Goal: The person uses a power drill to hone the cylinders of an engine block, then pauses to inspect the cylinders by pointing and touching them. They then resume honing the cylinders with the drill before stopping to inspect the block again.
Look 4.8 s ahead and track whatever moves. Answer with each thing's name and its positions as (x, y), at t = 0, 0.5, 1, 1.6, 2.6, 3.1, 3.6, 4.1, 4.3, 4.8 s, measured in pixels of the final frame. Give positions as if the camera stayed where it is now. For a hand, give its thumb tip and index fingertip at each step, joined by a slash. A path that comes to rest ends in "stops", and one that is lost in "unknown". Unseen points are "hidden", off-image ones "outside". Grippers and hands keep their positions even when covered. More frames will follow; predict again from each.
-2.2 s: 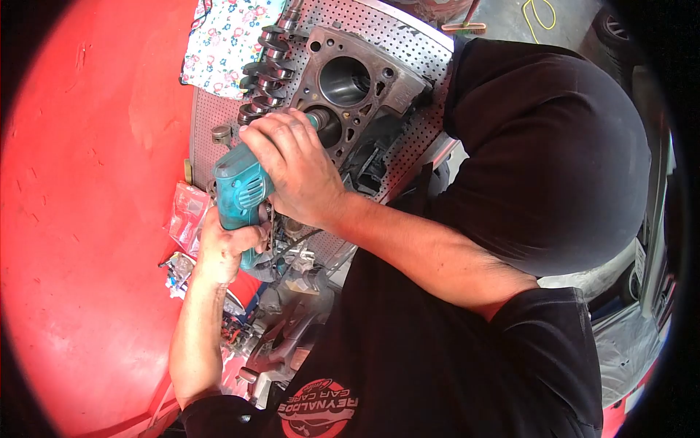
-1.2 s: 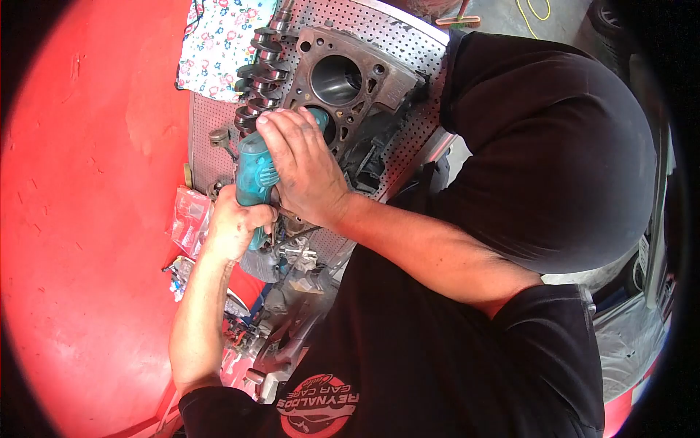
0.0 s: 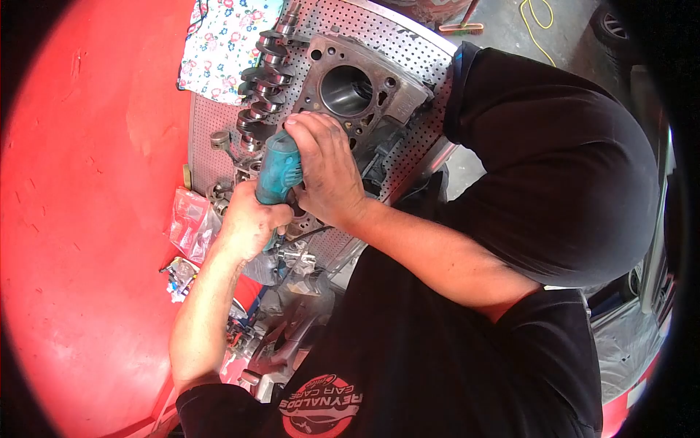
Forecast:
teal power drill with honing attachment: (282, 169) (239, 223) (218, 262) (230, 246) (241, 236) (243, 232) (247, 228) (268, 193) (278, 179) (286, 170)
left hand: (287, 214)/(291, 205) (246, 281)/(247, 265) (235, 317)/(229, 282) (246, 295)/(248, 281) (255, 283)/(256, 273) (260, 279)/(261, 271) (265, 271)/(266, 261) (278, 236)/(284, 227) (285, 224)/(291, 214) (291, 214)/(297, 206)
right hand: (295, 173)/(288, 124) (243, 234)/(215, 209) (219, 272)/(188, 262) (234, 247)/(204, 236) (243, 237)/(216, 223) (247, 231)/(221, 218) (257, 223)/(227, 205) (288, 193)/(263, 151) (296, 184)/(278, 134) (298, 171)/(288, 125)

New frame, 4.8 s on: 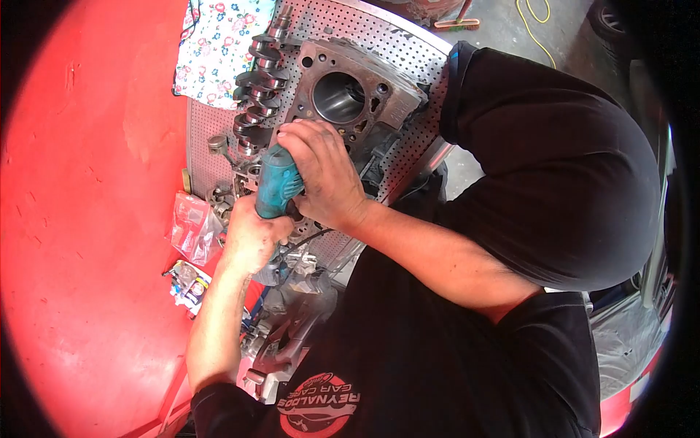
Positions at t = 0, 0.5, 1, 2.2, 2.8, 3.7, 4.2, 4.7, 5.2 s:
teal power drill with honing attachment: (281, 180) (271, 192) (230, 259) (244, 240) (265, 202) (282, 184) (276, 186) (232, 257) (218, 276)
left hand: (287, 222)/(293, 214) (280, 233)/(285, 226) (249, 306)/(249, 290) (259, 284)/(263, 275) (276, 240)/(281, 234) (285, 224)/(291, 214) (284, 227)/(290, 218) (251, 297)/(251, 283) (243, 316)/(237, 287)
right hand: (293, 180)/(280, 137) (289, 194)/(269, 150) (232, 264)/(206, 251) (249, 237)/(223, 220) (285, 203)/(257, 162) (294, 185)/(277, 141) (290, 187)/(270, 146) (235, 256)/(207, 244) (221, 280)/(190, 266)

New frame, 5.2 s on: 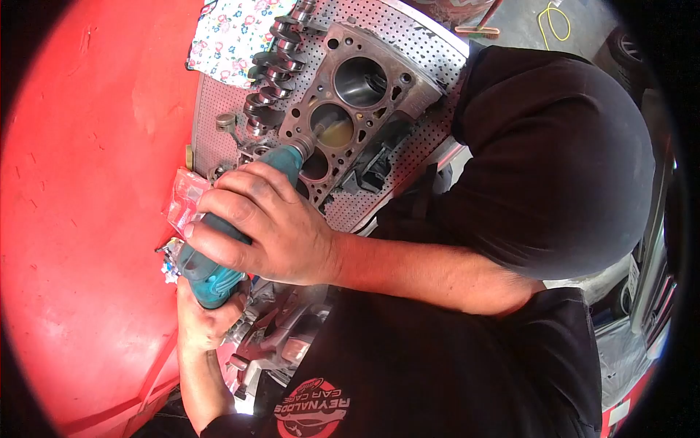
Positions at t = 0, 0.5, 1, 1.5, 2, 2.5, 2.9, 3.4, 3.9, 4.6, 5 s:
teal power drill with honing attachment: (219, 247) (223, 239) (235, 219) (251, 200) (265, 184) (290, 162) (293, 152) (296, 158) (247, 228) (214, 249) (227, 227)
left hand: (239, 294)/(236, 263) (240, 288)/(241, 267) (250, 267)/(253, 253) (264, 248)/(266, 230) (275, 225)/(279, 218) (292, 206)/(297, 198) (293, 198)/(294, 194) (293, 205)/(292, 207) (254, 274)/(259, 252) (230, 306)/(231, 278) (238, 282)/(240, 257)
right hand: (222, 251)/(192, 231) (227, 239)/(196, 220) (240, 215)/(215, 192) (268, 198)/(240, 164) (285, 183)/(260, 143) (307, 164)/(292, 117) (307, 166)/(293, 111) (308, 163)/(310, 105) (267, 223)/(245, 197) (238, 245)/(197, 224) (245, 225)/(218, 189)

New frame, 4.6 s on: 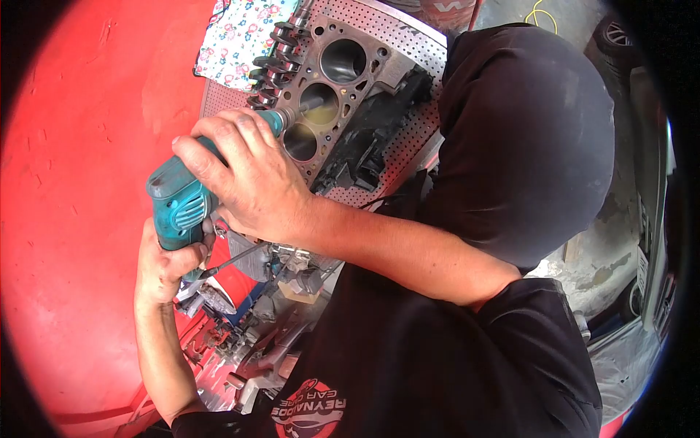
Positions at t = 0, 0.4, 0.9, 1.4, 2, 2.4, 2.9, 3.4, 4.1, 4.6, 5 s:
teal power drill with honing attachment: (192, 186) (208, 168) (221, 155) (239, 139) (268, 126) (280, 120) (279, 123) (225, 167) (194, 181) (211, 168) (230, 160)
left hand: (200, 253)/(207, 228) (212, 229)/(219, 207) (223, 214)/(230, 194) (239, 196)/(248, 179) (264, 176)/(273, 164) (275, 166)/(283, 157) (274, 165)/(282, 160) (224, 224)/(231, 210) (195, 250)/(199, 217) (214, 231)/(219, 216) (233, 215)/(239, 206)
right hand: (217, 192)/(179, 141) (227, 172)/(204, 117) (241, 163)/(223, 102) (258, 147)/(245, 90) (281, 138)/(277, 84) (290, 132)/(290, 77) (293, 130)/(290, 77) (237, 162)/(220, 122) (198, 169)/(181, 129) (219, 158)/(204, 117) (242, 152)/(225, 106)

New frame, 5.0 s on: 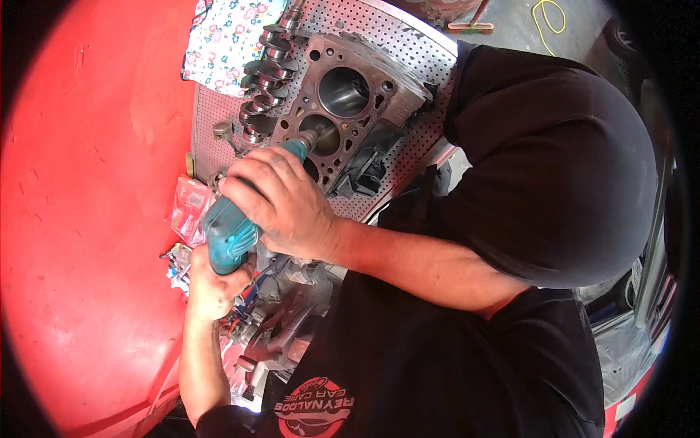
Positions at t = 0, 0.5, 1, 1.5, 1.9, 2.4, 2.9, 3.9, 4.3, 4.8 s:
teal power drill with honing attachment: (236, 221) (254, 204) (279, 182) (283, 172) (281, 171) (225, 245) (211, 274) (233, 230) (250, 206) (269, 187)
left hand: (247, 267)/(251, 257) (264, 243)/(266, 238) (281, 223)/(289, 214) (284, 214)/(292, 207) (284, 215)/(291, 208) (240, 288)/(241, 274) (230, 319)/(219, 284) (248, 274)/(252, 262) (262, 248)/(266, 240) (275, 228)/(280, 221)
right hand: (247, 214)/(223, 181) (276, 197)/(248, 157) (290, 179)/(281, 134) (297, 169)/(288, 124) (292, 167)/(286, 126) (234, 236)/(212, 208) (212, 271)/(185, 245) (245, 221)/(219, 189) (264, 199)/(244, 166) (285, 185)/(267, 141)

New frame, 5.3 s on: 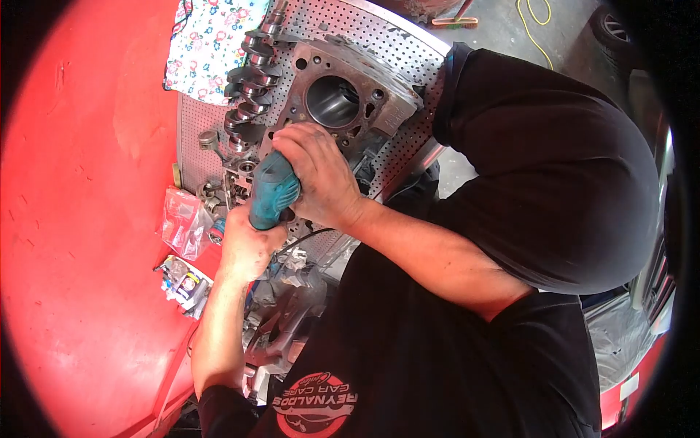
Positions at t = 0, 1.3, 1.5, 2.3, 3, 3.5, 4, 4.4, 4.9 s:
teal power drill with honing attachment: (276, 188) (216, 276) (209, 289) (231, 257) (252, 221) (274, 191) (275, 187) (266, 202) (227, 279)
left hand: (279, 231)/(286, 217) (237, 311)/(234, 290) (232, 325)/(224, 296) (247, 295)/(249, 285) (264, 259)/(265, 254) (280, 231)/(285, 225) (283, 229)/(287, 220) (278, 238)/(281, 232) (246, 315)/(247, 300)
right hand: (286, 185)/(276, 142) (221, 267)/(198, 248) (215, 283)/(189, 266) (240, 244)/(212, 221) (267, 210)/(244, 177) (290, 186)/(276, 145) (288, 186)/(278, 142) (279, 194)/(264, 156) (234, 272)/(207, 253)

